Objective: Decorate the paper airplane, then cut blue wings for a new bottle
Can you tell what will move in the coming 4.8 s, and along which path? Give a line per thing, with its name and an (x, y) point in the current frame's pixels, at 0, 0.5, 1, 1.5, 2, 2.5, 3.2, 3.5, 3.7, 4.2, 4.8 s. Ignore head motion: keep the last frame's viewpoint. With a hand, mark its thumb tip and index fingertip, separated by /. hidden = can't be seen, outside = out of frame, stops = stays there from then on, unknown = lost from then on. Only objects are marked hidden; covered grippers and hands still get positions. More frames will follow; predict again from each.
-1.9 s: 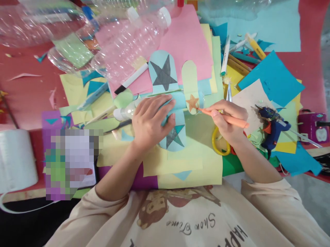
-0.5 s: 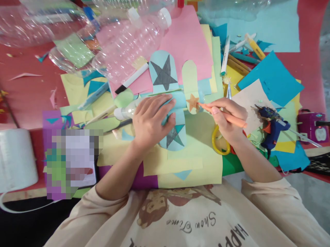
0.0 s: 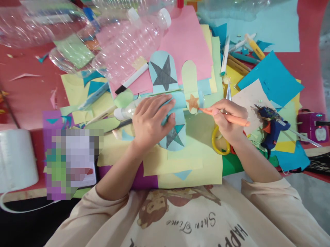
orange marker: (225, 117) (224, 117) (227, 117) (232, 109) (217, 98) (215, 114) (210, 139) (203, 138) (198, 142) (191, 144) (104, 119)
left hand: (171, 112)/(176, 104) (172, 112)/(175, 104) (171, 112)/(175, 104) (172, 113)/(176, 104) (171, 117)/(178, 102) (116, 135)/(111, 137) (172, 133)/(169, 131) (176, 132)/(173, 131) (180, 135)/(178, 135) (180, 139)/(179, 138) (84, 127)/(88, 120)
right hand: (212, 109)/(209, 116) (212, 110)/(207, 116) (215, 109)/(209, 114) (224, 105)/(214, 96) (199, 114)/(204, 89) unknown

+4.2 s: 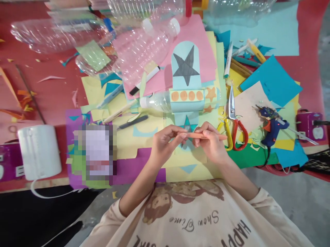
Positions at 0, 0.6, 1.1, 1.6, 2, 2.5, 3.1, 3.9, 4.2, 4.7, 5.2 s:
bottle airplane with paper star wings: (185, 99) (185, 99) (198, 82) (277, 39) (284, 49) stops
orange marker: (201, 136) (124, 115) (132, 115) (121, 122) stops
light blue paper sheet: hidden hidden hidden (181, 93) (181, 93) (181, 93) (175, 95) (175, 86) (182, 93) (185, 95) (191, 94)
pale green paper piece: (205, 136) (205, 136) (205, 136) (205, 136) (190, 125) (187, 138) (192, 139) stops
left hand: (188, 135)/(186, 134) (104, 123)/(107, 117) (133, 122)/(131, 112) (141, 124)/(142, 113) (165, 134)/(161, 117) (158, 142)/(161, 129) (163, 104)/(166, 97) (150, 102)/(148, 91) (168, 101)/(169, 100) (170, 98)/(171, 96) (168, 98)/(170, 93)
right hand: (201, 131)/(200, 136) (214, 113)/(223, 87) (216, 103)/(225, 80) (257, 78)/(270, 50) (198, 129)/(195, 113) (193, 141)/(187, 130) (190, 95)/(186, 95) (204, 77)/(197, 80) (204, 90)/(197, 93) (204, 93)/(197, 96) (209, 96)/(203, 98)

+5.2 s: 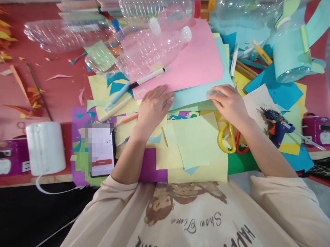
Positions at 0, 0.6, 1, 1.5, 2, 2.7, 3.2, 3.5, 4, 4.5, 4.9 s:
orange marker: (126, 120) (126, 120) (126, 120) (126, 120) (126, 120) (126, 120) (126, 120) (126, 120) (132, 113) (125, 115) (125, 115)
light blue paper sheet: (195, 95) (208, 120) (199, 120) (191, 146) (176, 136) (185, 122) (186, 122) (197, 122) (194, 122) (183, 123) (185, 123)
red and yellow scissors: (232, 129) (232, 129) (232, 129) (236, 121) (236, 121) (236, 121) (246, 121) (245, 117) (246, 120) stops
dark grey marker: (124, 141) (124, 141) (124, 141) (124, 141) (124, 141) (124, 141) (124, 141) (124, 141) (132, 119) (126, 128) (126, 128)
left hand: (172, 98)/(173, 94) (168, 99)/(172, 93) (179, 145)/(191, 141) (165, 164)/(180, 159) (163, 168)/(178, 156) (175, 150)/(186, 136) (179, 148)/(186, 134) (191, 154)/(196, 139) (133, 119)/(132, 110) (182, 139)/(182, 123) (181, 138)/(182, 122)
right hand: (213, 98)/(206, 100) (235, 151)/(231, 154) (213, 158)/(205, 158) (236, 137)/(242, 130) (231, 136)/(241, 124) (233, 141)/(242, 121) (241, 136)/(250, 122) (245, 135)/(242, 127) (203, 148)/(199, 132) (226, 137)/(222, 126) (244, 134)/(241, 124)

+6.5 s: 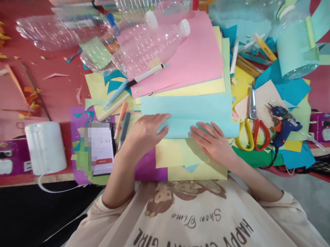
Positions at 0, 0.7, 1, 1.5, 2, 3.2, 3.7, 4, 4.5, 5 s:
left hand: (166, 125)/(170, 117) (176, 131)/(180, 119) (176, 129)/(181, 117) (177, 130)/(181, 117) (177, 130)/(182, 118) (181, 134)/(182, 116) stops
right hand: (200, 142)/(188, 135) (197, 132)/(193, 120) stops

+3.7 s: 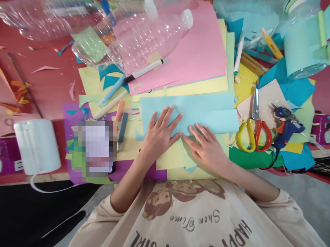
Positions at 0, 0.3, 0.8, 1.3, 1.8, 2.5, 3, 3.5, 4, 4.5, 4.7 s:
right hand: (193, 147)/(184, 137) (199, 145)/(190, 137) (225, 145)/(218, 136) (230, 144)/(229, 135) (200, 142)/(194, 133) (200, 143)/(195, 133) (199, 143)/(194, 133) (197, 147)/(190, 137) (212, 145)/(208, 133) (227, 144)/(224, 134) (228, 145)/(227, 132)

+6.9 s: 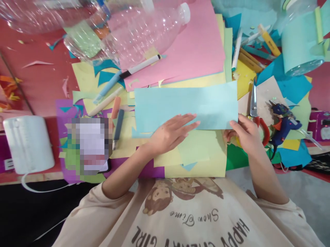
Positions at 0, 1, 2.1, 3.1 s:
light blue paper sheet: (187, 108) (212, 78) (204, 81) (184, 67)
left hand: (185, 134)/(200, 123) (189, 122)/(195, 106) (186, 118)/(191, 113) (164, 96)/(179, 96)
right hand: (230, 121)/(229, 123) (213, 140)/(207, 151) (188, 115)/(182, 93) (185, 125)/(181, 102)

